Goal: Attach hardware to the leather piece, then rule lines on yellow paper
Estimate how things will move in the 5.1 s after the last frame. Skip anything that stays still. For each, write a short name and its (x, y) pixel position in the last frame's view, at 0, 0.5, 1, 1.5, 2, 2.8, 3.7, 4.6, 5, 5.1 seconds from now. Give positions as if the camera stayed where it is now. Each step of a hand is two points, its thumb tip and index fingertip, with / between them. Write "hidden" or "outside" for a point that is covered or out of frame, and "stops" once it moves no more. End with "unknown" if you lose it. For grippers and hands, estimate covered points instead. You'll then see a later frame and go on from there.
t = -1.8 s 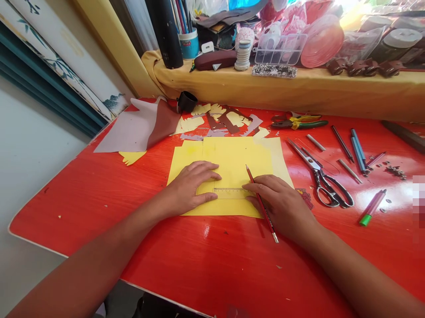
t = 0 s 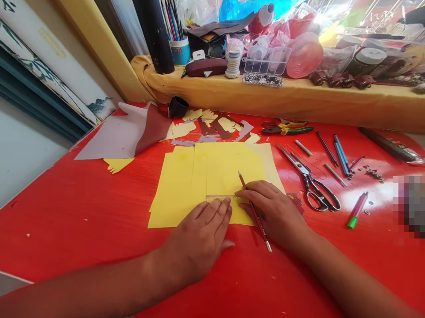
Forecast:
red pencil: (254, 211) (256, 212) (258, 211) (260, 212) (260, 213) (259, 212) (260, 212) (290, 192) (272, 196) (270, 197)
right hand: (243, 202)/(235, 196) (244, 199)/(236, 194) (245, 196)/(236, 194) (245, 197)/(234, 193) (244, 197)/(236, 195) (245, 196)/(235, 195) (244, 196)/(235, 195) (258, 183)/(250, 185) (246, 187)/(240, 201) (244, 189)/(239, 202)

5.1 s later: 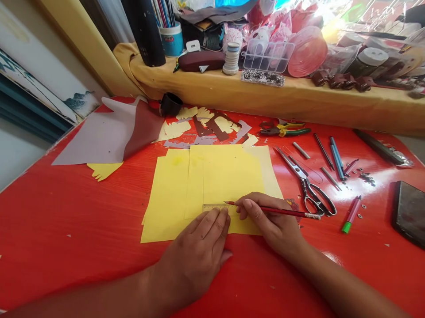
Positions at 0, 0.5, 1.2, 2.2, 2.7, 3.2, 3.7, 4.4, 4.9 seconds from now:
red pencil: (272, 209) (267, 203) (267, 203) (270, 204) (278, 210) (279, 212) (279, 211) stops
clear plastic ruler: (234, 210) (232, 210) (233, 210) (235, 209) (236, 208) (237, 202) (240, 193) (240, 191) (239, 189)
left hand: (232, 248)/(231, 217) (232, 248)/(231, 218) (232, 248)/(231, 217) (232, 247)/(231, 217) (232, 244)/(231, 214) (235, 250)/(228, 208) (235, 242)/(225, 202) (231, 237)/(222, 198) (231, 235)/(221, 197)
right hand: (245, 200)/(239, 213) (243, 196)/(240, 212) (243, 196)/(241, 212) (245, 196)/(239, 209) (251, 199)/(247, 213) (252, 199)/(247, 214) (251, 199)/(245, 210) (252, 196)/(246, 207) (249, 196)/(245, 207)

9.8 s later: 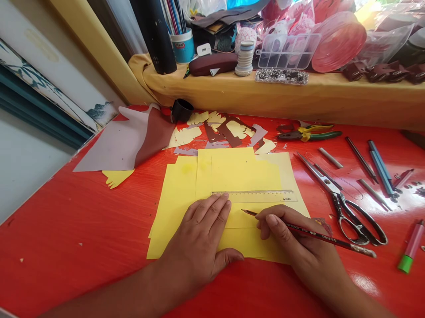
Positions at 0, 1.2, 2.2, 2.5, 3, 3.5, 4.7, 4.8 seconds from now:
red pencil: (307, 232) (299, 194) (271, 172) (271, 172) (271, 173) stops
clear plastic ruler: (254, 196) (252, 197) (241, 196) stops
left hand: (245, 253)/(232, 204) (243, 248)/(233, 204) (243, 247)/(232, 203) stops
right hand: (266, 215)/(260, 228) (266, 177)/(260, 205) (249, 161)/(247, 187) (248, 162)/(247, 187) (247, 164)/(246, 189) stops

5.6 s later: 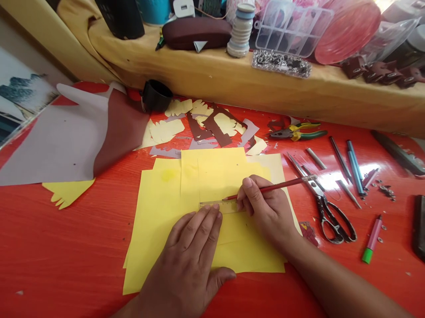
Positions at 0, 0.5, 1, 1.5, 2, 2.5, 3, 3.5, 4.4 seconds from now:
red pencil: (269, 188) (270, 188) (269, 189) (271, 188) (270, 188) (284, 195) (262, 235) (249, 232) (253, 256)
clear plastic ruler: (232, 207) (233, 207) (232, 207) (233, 207) (233, 207) (241, 210) (272, 205) (265, 203) (249, 188)
left hand: (235, 263)/(224, 216) (233, 261)/(224, 216) (233, 262)/(225, 215) (234, 262)/(225, 216) (233, 262)/(224, 217) (232, 265)/(225, 217) (228, 256)/(226, 217) (217, 247)/(224, 217) (222, 226)/(228, 196)
right hand: (244, 177)/(241, 204) (244, 177)/(242, 203) (243, 177)/(241, 204) (245, 176)/(242, 202) (246, 177)/(242, 202) (257, 182)/(249, 204) (237, 233)/(228, 228) (227, 232)/(223, 233) (225, 251)/(216, 242)

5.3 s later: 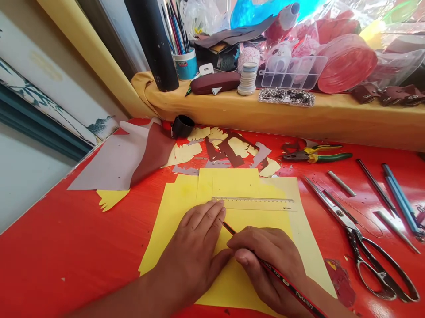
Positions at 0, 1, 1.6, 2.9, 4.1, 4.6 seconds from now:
red pencil: (276, 273) (265, 259) (265, 260) (296, 216) (267, 183) (266, 182)
clear plastic ruler: (254, 204) (254, 203) (254, 203) (247, 205) (239, 204) (237, 204)
right hand: (237, 251)/(231, 252) (235, 247)/(229, 251) (236, 249)/(232, 252) (271, 197)/(256, 208) (249, 168)/(245, 192) (247, 169)/(244, 192)

